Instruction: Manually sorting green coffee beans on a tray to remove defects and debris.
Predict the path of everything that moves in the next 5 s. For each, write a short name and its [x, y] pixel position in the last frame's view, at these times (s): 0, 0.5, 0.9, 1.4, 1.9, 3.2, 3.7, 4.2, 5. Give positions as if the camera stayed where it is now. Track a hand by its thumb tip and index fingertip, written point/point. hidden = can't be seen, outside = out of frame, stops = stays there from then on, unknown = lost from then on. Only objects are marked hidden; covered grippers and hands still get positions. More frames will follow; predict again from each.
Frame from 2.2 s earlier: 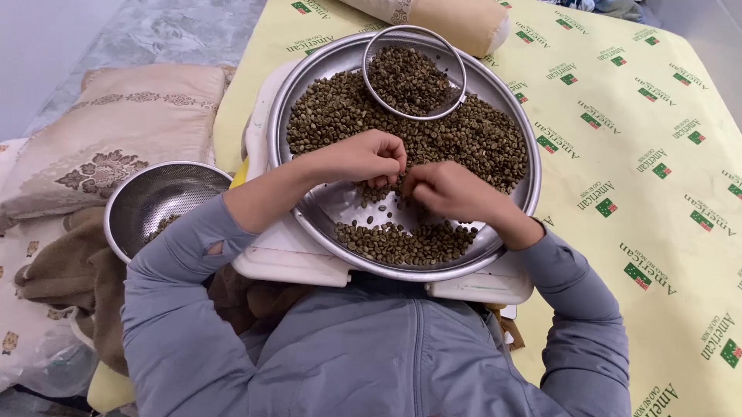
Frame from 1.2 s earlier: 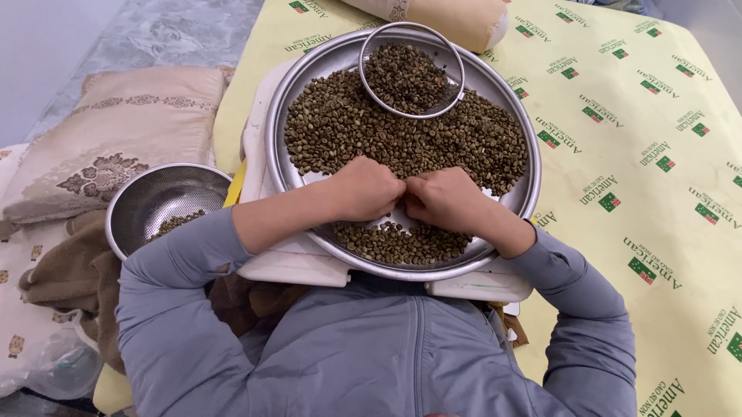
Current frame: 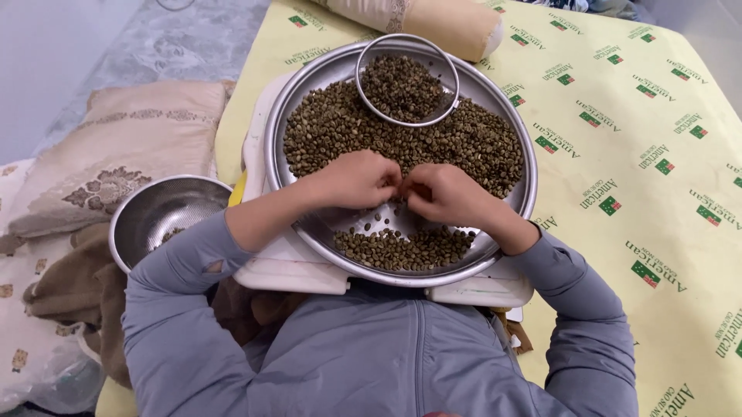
left hand: [389, 189]/[391, 193] [385, 198]/[386, 197] [388, 200]/[384, 197] [396, 158]/[392, 169] [389, 175]/[398, 179] [381, 187]/[377, 186] [388, 190]/[387, 189] stops
right hand: [412, 196]/[408, 195] [415, 205]/[411, 199] [412, 205]/[411, 199] [412, 200]/[413, 200] [417, 180]/[414, 181] [409, 196]/[405, 188] [427, 143]/[437, 158] [417, 180]/[405, 186] [405, 199]/[404, 189]

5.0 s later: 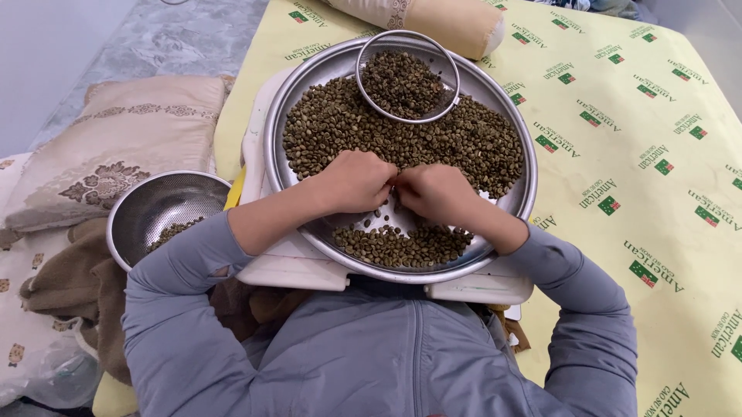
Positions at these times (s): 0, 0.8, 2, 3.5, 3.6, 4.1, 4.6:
left hand: [384, 185]/[384, 184] [383, 178]/[385, 179] [383, 171]/[383, 171] [383, 135]/[382, 144] [378, 131]/[375, 140] [388, 151]/[392, 162] [381, 176]/[386, 176]
right hand: [404, 197]/[403, 187] [418, 160]/[414, 166] [403, 188]/[402, 183] [400, 185]/[403, 178] [408, 184]/[404, 183] [411, 188]/[405, 182] [406, 180]/[397, 170]

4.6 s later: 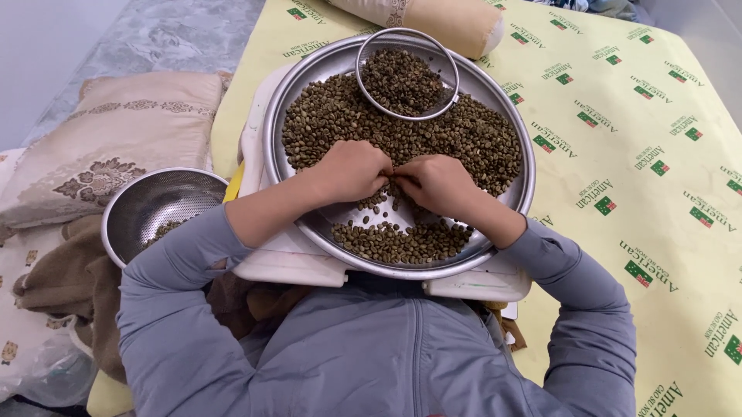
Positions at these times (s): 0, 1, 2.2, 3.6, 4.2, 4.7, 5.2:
left hand: [381, 176]/[385, 176] [385, 163]/[381, 158] [372, 169]/[371, 172] [369, 165]/[364, 165] [379, 189]/[385, 188] [381, 172]/[375, 168] [374, 191]/[374, 192]
right hand: [405, 180]/[396, 170] [414, 183]/[404, 183] [420, 159]/[409, 159] [410, 158]/[407, 165] [411, 180]/[399, 176] [407, 192]/[396, 182] [409, 184]/[402, 176]

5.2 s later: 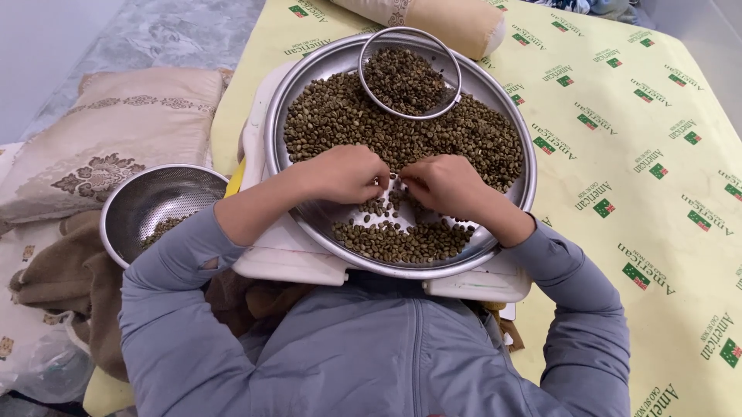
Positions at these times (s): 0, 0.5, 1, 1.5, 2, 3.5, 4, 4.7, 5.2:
left hand: [376, 191]/[376, 192] [366, 175]/[371, 176] [370, 162]/[371, 163] [371, 161]/[371, 162] [369, 160]/[368, 161] [380, 138]/[371, 146] [356, 128]/[361, 136] [363, 199]/[359, 204] [358, 197]/[344, 206]
right hand: [411, 184]/[405, 176] [405, 191]/[391, 177] [395, 188]/[384, 179] [389, 192]/[380, 186] [381, 191]/[381, 187] [394, 190]/[388, 185] [393, 184]/[388, 180] [388, 200]/[377, 194] [392, 202]/[382, 198]

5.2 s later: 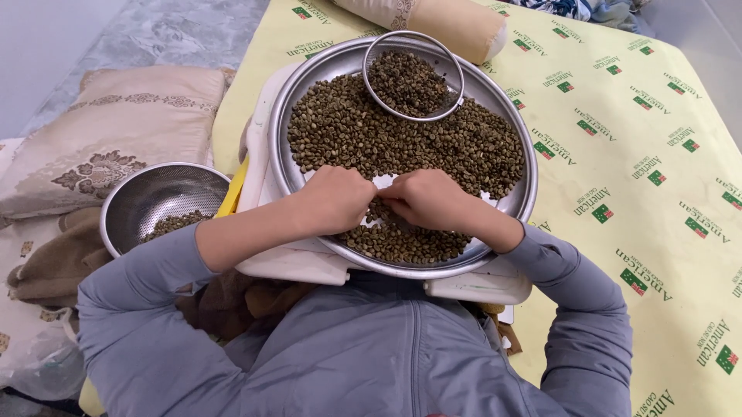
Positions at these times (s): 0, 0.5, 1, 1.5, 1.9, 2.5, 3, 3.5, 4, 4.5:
left hand: [359, 196]/[345, 205] [369, 193]/[363, 201] [357, 159]/[356, 173] [364, 203]/[375, 203] [356, 212]/[364, 214] [368, 224]/[373, 224] [380, 217]/[378, 218] [398, 206]/[397, 215] [410, 211]/[409, 221] [406, 224]/[395, 228]
right hand: [393, 201]/[383, 198] [389, 205]/[393, 193] [412, 162]/[407, 160] [401, 199]/[390, 194] [396, 205]/[388, 202] [411, 164]/[415, 175] [414, 160]/[406, 165] [420, 155]/[424, 160] [421, 157]/[416, 155] [421, 160]/[413, 160]

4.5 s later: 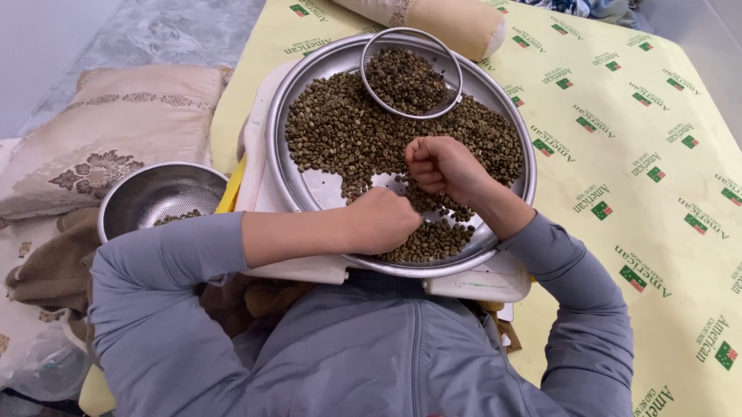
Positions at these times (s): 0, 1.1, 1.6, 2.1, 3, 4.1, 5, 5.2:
left hand: [404, 222]/[394, 226] [348, 190]/[362, 193] [369, 201]/[372, 202] [367, 179]/[364, 190] [344, 192]/[347, 192] [368, 173]/[365, 179] [357, 204]/[357, 203] [357, 203]/[355, 202]
right hand: [419, 158]/[411, 158] [404, 187]/[396, 183] [413, 205]/[399, 206] [403, 216]/[389, 217] [373, 197]/[367, 193] [396, 159]/[392, 164] [384, 209]/[379, 202] [383, 205]/[382, 201]

